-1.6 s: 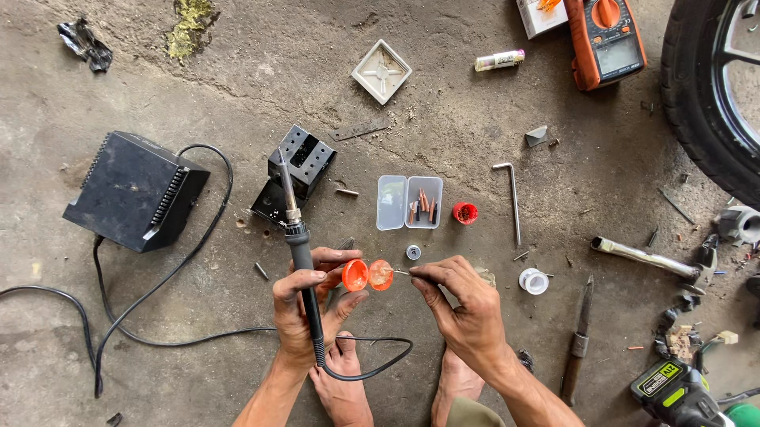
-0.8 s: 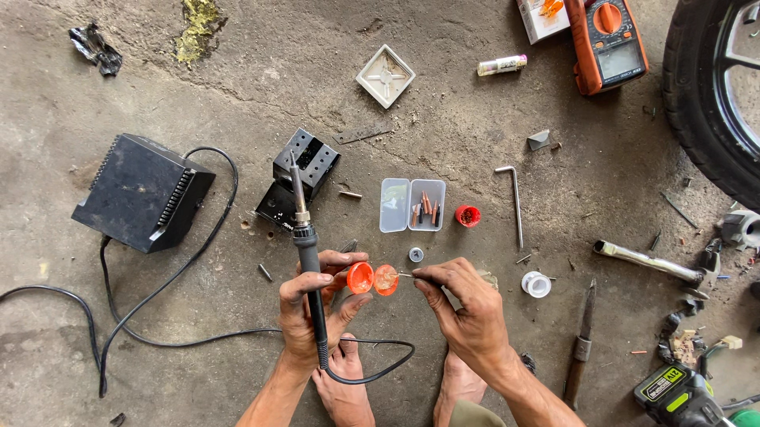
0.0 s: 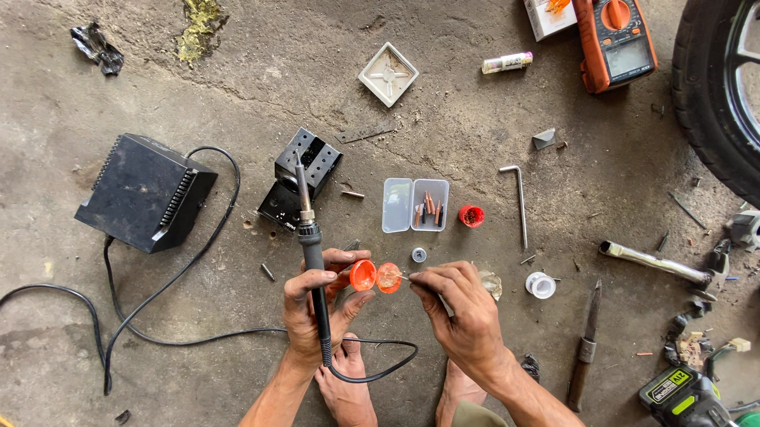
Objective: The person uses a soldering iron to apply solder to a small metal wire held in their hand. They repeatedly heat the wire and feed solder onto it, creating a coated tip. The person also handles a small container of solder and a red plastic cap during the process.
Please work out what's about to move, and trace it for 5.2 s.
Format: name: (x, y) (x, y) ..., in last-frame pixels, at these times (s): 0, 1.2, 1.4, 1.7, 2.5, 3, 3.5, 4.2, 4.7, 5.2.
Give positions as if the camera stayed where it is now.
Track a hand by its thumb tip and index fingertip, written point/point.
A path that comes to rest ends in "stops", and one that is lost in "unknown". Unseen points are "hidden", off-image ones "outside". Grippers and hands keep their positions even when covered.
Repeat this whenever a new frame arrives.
black soldering iron: (313, 256) (287, 246) (286, 245) (286, 244) (344, 207) (282, 308) (291, 303) (328, 310) (395, 290) (475, 312)
orange flux container with hinged lid: (375, 276) (353, 273) (352, 272) (353, 273) (365, 218) (390, 223) stops
short thin wire with stripped end: (403, 276) (397, 282) (393, 284) (393, 286) (452, 250) (501, 255) (490, 254) (414, 236) (429, 242) (445, 249)
left hand: (367, 299)/(331, 281) (342, 289)/(301, 267) (341, 287)/(300, 266) (342, 287)/(301, 266) (359, 229)/(358, 217) (287, 350)/(293, 335) (267, 309)/(273, 306) (324, 316)/(329, 302) (402, 308)/(408, 289) (498, 318)/(509, 297)
right hand: (415, 287)/(414, 276) (420, 290)/(416, 280) (416, 292)/(412, 282) (415, 294)/(411, 285) (463, 275)/(463, 266) (496, 280)/(498, 274) (476, 270)/(481, 268) (426, 239)/(431, 234) (510, 269)/(520, 266) (570, 377)/(589, 373)

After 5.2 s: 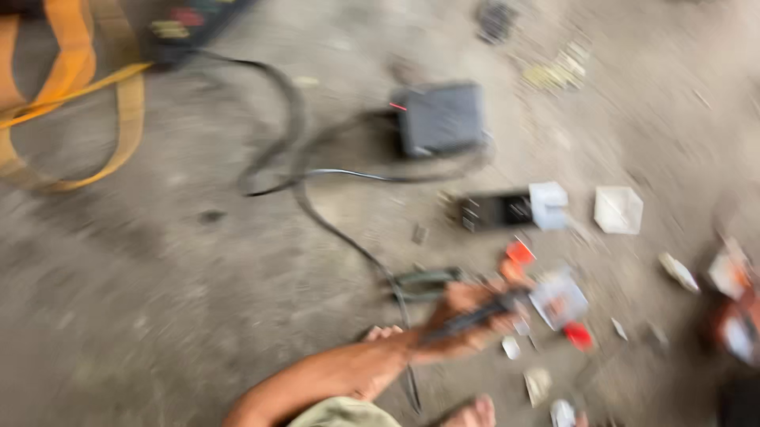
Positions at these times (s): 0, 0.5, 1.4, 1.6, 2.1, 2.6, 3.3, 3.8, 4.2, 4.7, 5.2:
black soldering iron: (489, 310) (292, 286) (439, 311) (428, 309) (410, 306) (387, 298) (364, 307) (364, 310) (374, 312) (391, 344) (387, 338)
white spool of solder: (563, 414) (719, 329) (483, 341) (478, 351) (486, 347) (495, 337) (546, 337) (545, 336) (563, 339) (584, 362) (587, 363)
left hand: (515, 318)/(529, 298) (301, 296)/(279, 280) (451, 342)/(446, 322) (440, 335)/(432, 319) (426, 334)/(416, 316) (410, 322)/(394, 295) (353, 309)/(359, 301) (355, 309)/(362, 302) (369, 324)/(368, 302) (385, 365)/(382, 338) (384, 359)/(382, 336)
right hand: (573, 389)/(594, 387) (551, 306)/(580, 291) (446, 365)/(466, 322) (462, 374)/(453, 338) (449, 353)/(441, 338) (461, 336)/(454, 322) (502, 321)/(513, 313) (504, 318)/(513, 312) (515, 322)/(524, 317) (532, 343)/(541, 338) (532, 343)/(540, 339)

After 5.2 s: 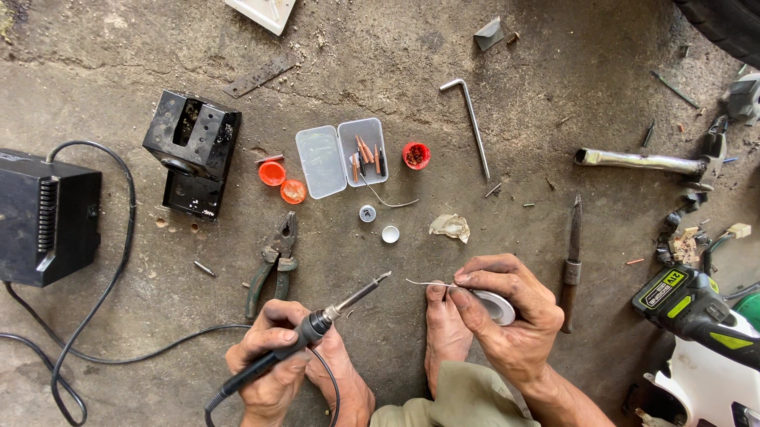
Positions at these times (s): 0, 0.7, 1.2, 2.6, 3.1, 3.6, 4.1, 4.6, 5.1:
black soldering iron: (302, 336) (298, 329) (290, 329) (300, 319) stops
white spool of solder: (493, 307) (481, 302) (475, 306) (471, 301) (469, 300) (470, 300) (468, 298) (467, 300) (478, 291)
left hand: (306, 358)/(290, 339) (284, 362)/(288, 321) (285, 343)/(284, 321) (289, 332)/(302, 308) (291, 332)/(305, 308) (291, 332)/(296, 311) (290, 329)/(306, 309) stops
right hand: (454, 290)/(462, 283) (441, 291)/(452, 284) (434, 295)/(444, 286) (429, 291)/(437, 282) (428, 289)/(438, 281) (427, 291)/(436, 281) (427, 289)/(436, 280) (425, 290)/(434, 281) (439, 281)/(448, 274)

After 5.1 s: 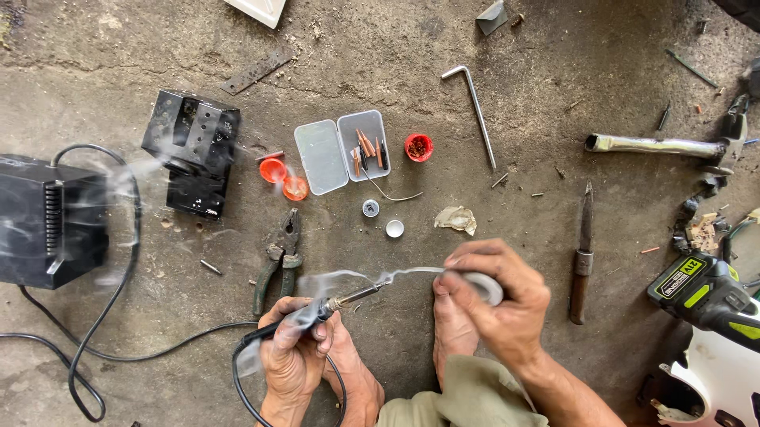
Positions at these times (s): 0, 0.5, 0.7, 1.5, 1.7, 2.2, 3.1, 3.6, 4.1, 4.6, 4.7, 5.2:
black soldering iron: (306, 316) (267, 299) (269, 296) (278, 307) (285, 314) (292, 317) (291, 317) (295, 320) stops
short thin wire with stripped end: (389, 198) (389, 198) (389, 198) (378, 276) (382, 284) (387, 282) (391, 281) (392, 283) (392, 289) stops
white spool of solder: (481, 288) (511, 210) (518, 193) stops
left hand: (295, 327)/(308, 306) (253, 306)/(265, 293) (255, 302)/(270, 290) (261, 311)/(284, 300) (261, 321)/(293, 308) (268, 322)/(298, 313) (268, 323)/(296, 311) (276, 332)/(290, 312) (271, 329)/(284, 309) (272, 332)/(292, 311) (274, 332)/(293, 312) (274, 331)/(299, 318)
right hand: (442, 277)/(451, 270) (487, 205)/(504, 184) (436, 208)/(453, 191) (397, 282)/(395, 269) (415, 291)/(411, 276) (427, 285)/(417, 272) (427, 286)/(419, 271) (429, 283)/(419, 272) (430, 287)/(420, 276) stops

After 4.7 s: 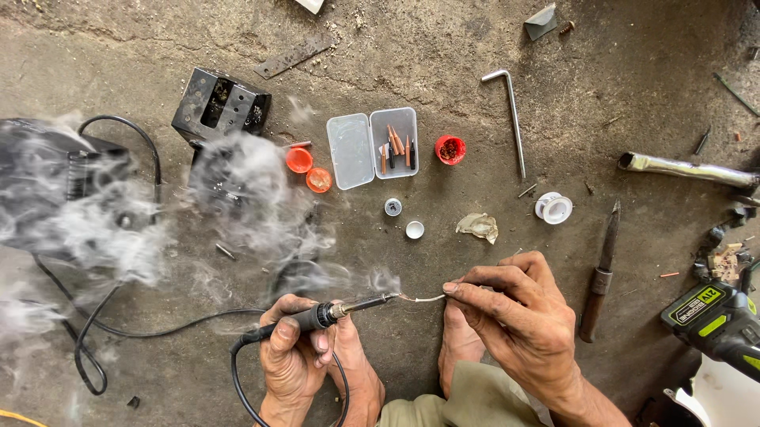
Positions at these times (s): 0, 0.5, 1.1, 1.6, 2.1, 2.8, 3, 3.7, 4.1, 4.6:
left hand: (289, 326)/(309, 306) (289, 325)/(314, 313) (287, 332)/(291, 301) (290, 328)/(306, 308) (290, 329)/(312, 310) (289, 332)/(311, 311) (289, 330)/(307, 317) (291, 328)/(311, 311) stops
right hand: (459, 299)/(448, 288) (458, 298)/(447, 289) (458, 299)/(447, 288) (458, 299)/(447, 287) (459, 299)/(446, 288) (453, 306)/(444, 294) (455, 314)/(447, 299) (443, 317)/(439, 307) stops

